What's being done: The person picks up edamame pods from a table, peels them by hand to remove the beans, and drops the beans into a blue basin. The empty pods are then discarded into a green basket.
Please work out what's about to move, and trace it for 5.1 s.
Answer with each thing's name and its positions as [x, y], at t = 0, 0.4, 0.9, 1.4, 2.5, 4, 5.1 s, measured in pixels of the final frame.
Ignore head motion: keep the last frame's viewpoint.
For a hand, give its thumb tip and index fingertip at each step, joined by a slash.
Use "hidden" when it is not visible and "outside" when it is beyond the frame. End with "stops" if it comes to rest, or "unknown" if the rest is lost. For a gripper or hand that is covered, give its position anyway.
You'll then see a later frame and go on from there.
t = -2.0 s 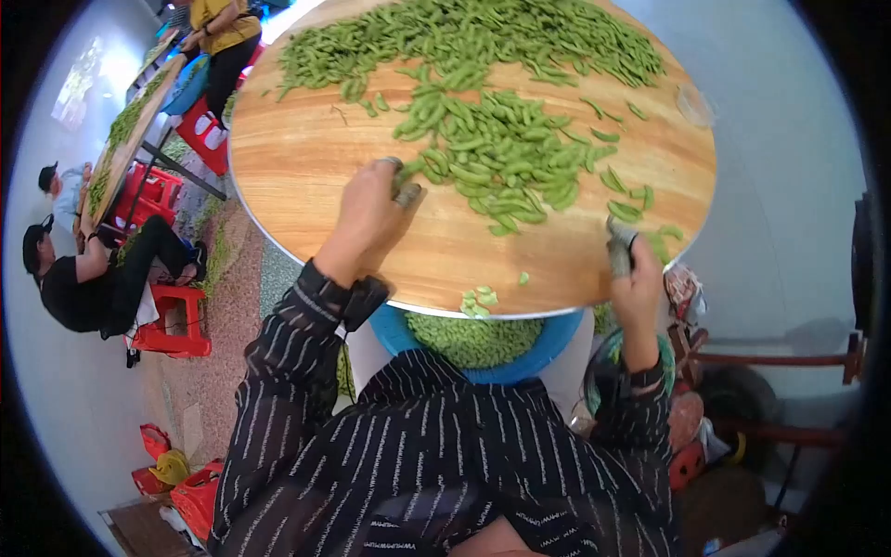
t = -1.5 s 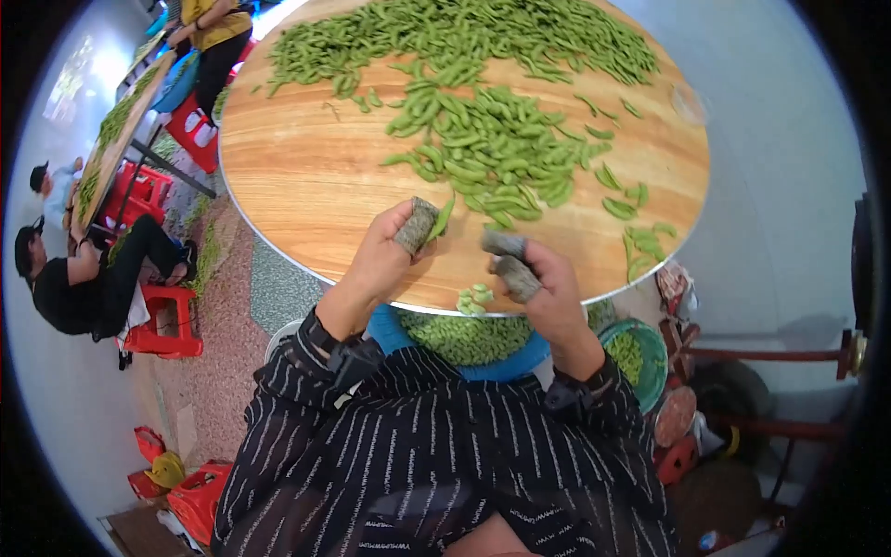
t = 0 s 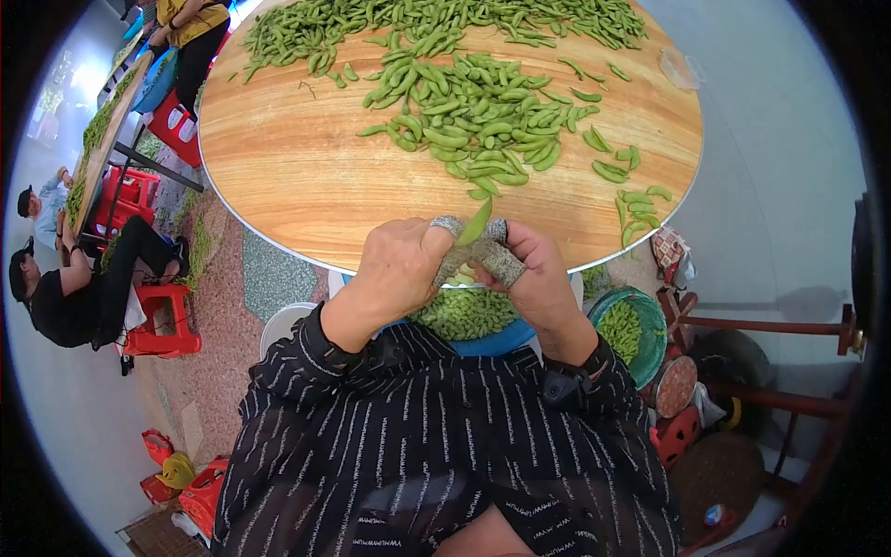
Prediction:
green edamame pod: [476, 223] [470, 223] [474, 224] [470, 217] [472, 249] [460, 238] [666, 194]
left hand: [441, 266]/[443, 235] [447, 259]/[452, 244] [467, 245]/[457, 231] [450, 223]/[457, 232] [464, 260]/[474, 246] [451, 235]/[453, 235] [498, 260]/[504, 228]
right hand: [478, 251]/[468, 244] [472, 248]/[467, 246] [476, 249]/[470, 239] [471, 253]/[471, 244] [480, 263]/[469, 246] [475, 262]/[468, 247] [589, 220]/[594, 199]

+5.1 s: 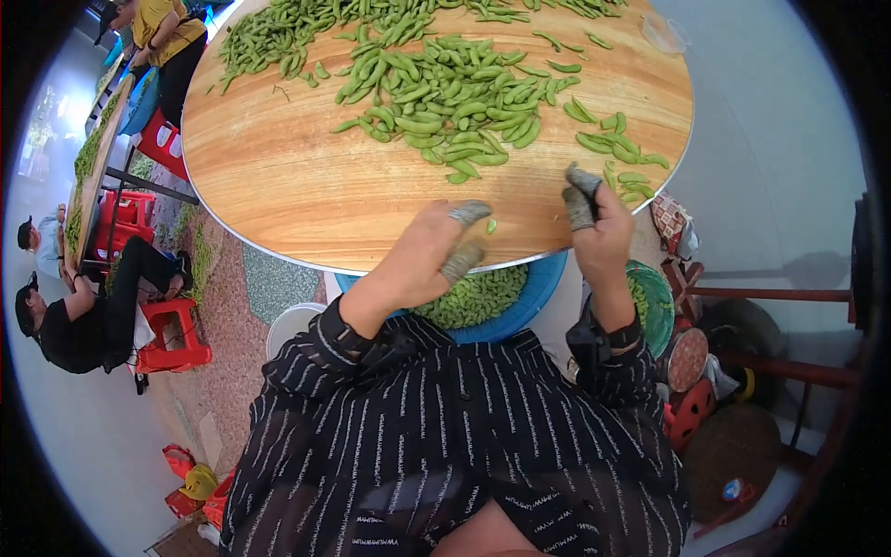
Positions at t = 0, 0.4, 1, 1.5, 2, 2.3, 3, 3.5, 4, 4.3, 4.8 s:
green edamame pod: hidden hidden [379, 118] [374, 154] [435, 235] [446, 247] [455, 235] [455, 239] [450, 229] [454, 229] [441, 237]
left hand: [478, 245]/[482, 210] [474, 319]/[483, 308] [377, 144]/[364, 133] [368, 165]/[361, 149] [435, 249]/[422, 228] [450, 259]/[437, 236] [446, 263]/[436, 238] [444, 262]/[446, 243] [429, 215]/[447, 241] [451, 251]/[446, 235] [420, 209]/[445, 237]
right hand: [574, 194]/[577, 172] [513, 210]/[510, 192] [502, 213]/[498, 195] [472, 236]/[463, 218] [461, 248]/[451, 209] [468, 241]/[460, 224] [473, 246]/[462, 248] [469, 248]/[461, 239] [466, 242]/[458, 233] [466, 240]/[461, 231] [456, 246]/[447, 237]

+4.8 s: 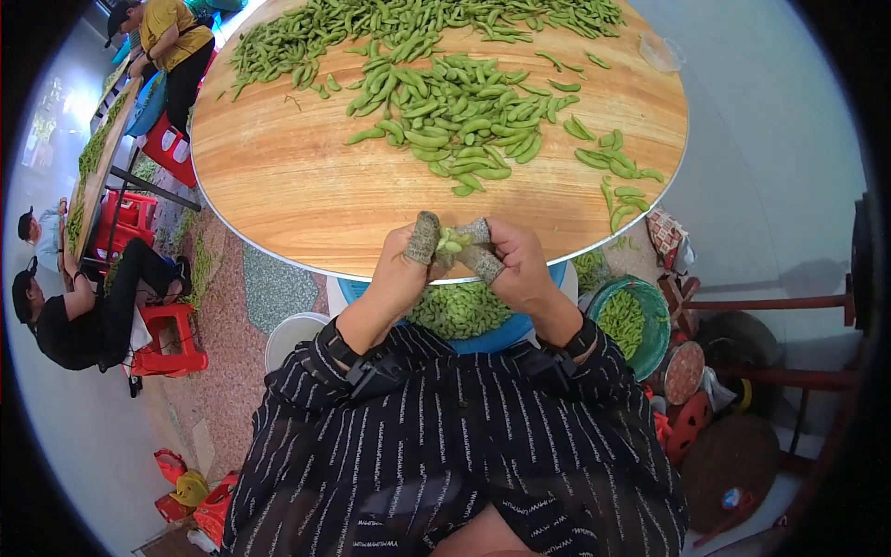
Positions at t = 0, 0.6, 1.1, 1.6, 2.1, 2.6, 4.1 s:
green edamame pod: [450, 242] [461, 238] [515, 199] [563, 165] stops
green edamame pod: [362, 135] [362, 135] [362, 135] [358, 129] [441, 200] [459, 236] [459, 228]
left hand: [430, 216]/[452, 244] [452, 255]/[454, 254] [421, 249]/[428, 236] [363, 136]/[354, 127] [440, 213]/[447, 197] [442, 260]/[441, 245] [454, 243]/[454, 245]
right hand: [463, 252]/[454, 243] [470, 248]/[465, 247] [593, 197]/[592, 181] [508, 236]/[505, 218] [453, 234]/[442, 216] [480, 240]/[481, 226] [479, 241]/[467, 240]

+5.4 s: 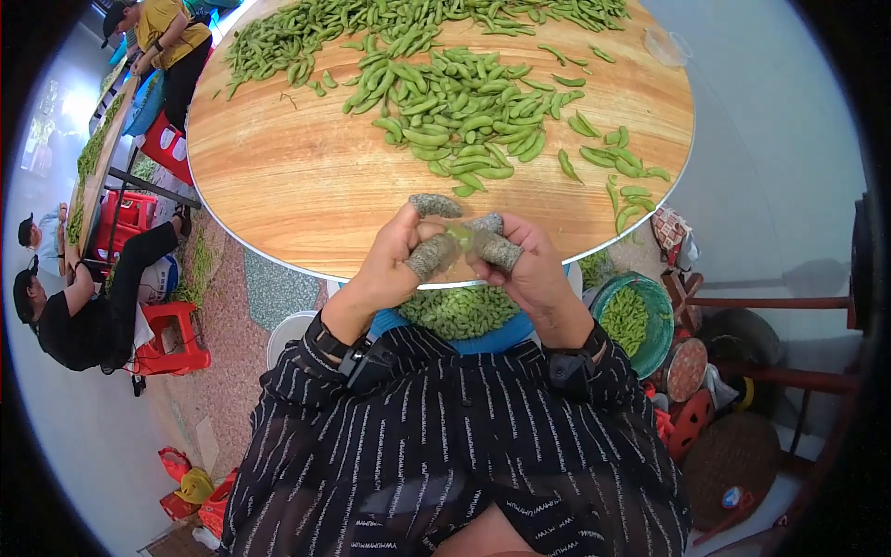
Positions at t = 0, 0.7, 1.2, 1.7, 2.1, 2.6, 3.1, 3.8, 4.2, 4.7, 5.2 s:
green edamame pod: [461, 234] [467, 230] [460, 226] [475, 233] [477, 237] [474, 237] [459, 229] [534, 186] [551, 160] stops
green edamame pod: hidden hidden hidden hidden hidden hidden hidden hidden hidden [369, 121] [444, 211]
left hand: [452, 241]/[452, 215] [456, 251]/[445, 235] [442, 267]/[448, 242] [437, 263]/[447, 243] [440, 268]/[446, 253] [456, 252]/[452, 247] [450, 240]/[455, 244] [452, 264]/[464, 255] [401, 189]/[403, 172] [366, 135]/[361, 124] [429, 233]/[434, 219]
right hand: [480, 241]/[473, 239] [498, 238]/[487, 239] [481, 245]/[470, 249] [479, 250]/[472, 258] [476, 261]/[470, 259] [477, 260]/[464, 243] [477, 259]/[477, 247] [542, 208]/[539, 196] [594, 207]/[594, 181] [495, 239]/[493, 219] [468, 226]/[456, 224]

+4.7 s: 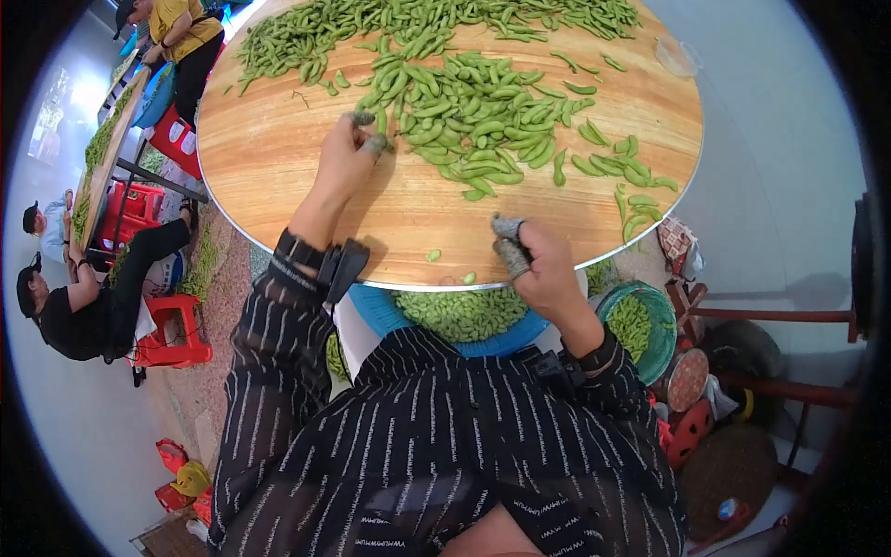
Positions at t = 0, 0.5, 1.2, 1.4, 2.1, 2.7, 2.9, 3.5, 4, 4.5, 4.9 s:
green edamame pod: [381, 123] [456, 215] [462, 224] [464, 228] [469, 230] [464, 234] [458, 235] [566, 194] [603, 186] stops
green edamame pod: hidden hidden hidden hidden hidden hidden hidden hidden [421, 136] [464, 207] [474, 219]
left hand: [378, 137]/[374, 125] [439, 236]/[445, 222] [439, 267]/[433, 244] [441, 271]/[437, 250] [462, 259]/[455, 247] [466, 238]/[456, 236] [457, 239]/[459, 231] [463, 278]/[468, 267] [414, 149]/[407, 135] [444, 228]/[449, 205] [454, 262]/[445, 235]
right hand: [504, 244]/[502, 224] [478, 231]/[466, 228] [477, 241]/[468, 242] [476, 258]/[465, 242] [473, 260]/[465, 243] [471, 254]/[467, 254] [474, 255]/[467, 248] [579, 206]/[579, 193] [550, 240]/[545, 221] [489, 230]/[472, 219] [487, 249]/[474, 230]

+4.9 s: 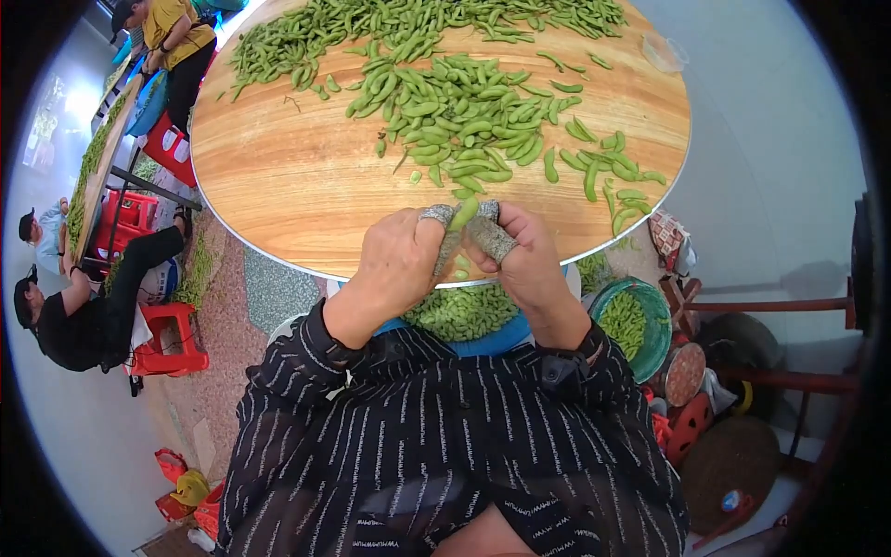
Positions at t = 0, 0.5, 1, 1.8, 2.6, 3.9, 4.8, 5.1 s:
green edamame pod: [464, 214] [452, 226] [453, 232] [452, 234] [444, 233] [428, 235] [455, 217] [578, 175]
left hand: [445, 258]/[435, 231] [430, 219]/[440, 230] [459, 226]/[446, 218] [433, 226]/[432, 216] [422, 244]/[433, 222] [445, 249]/[439, 228] [424, 235]/[436, 218] [419, 252]/[426, 244]
right hand: [477, 243]/[464, 225] [466, 238]/[457, 226] [466, 240]/[461, 238] [481, 241]/[462, 225] [466, 251]/[456, 237] [471, 252]/[452, 234] [482, 231]/[474, 216] [593, 198]/[596, 171]

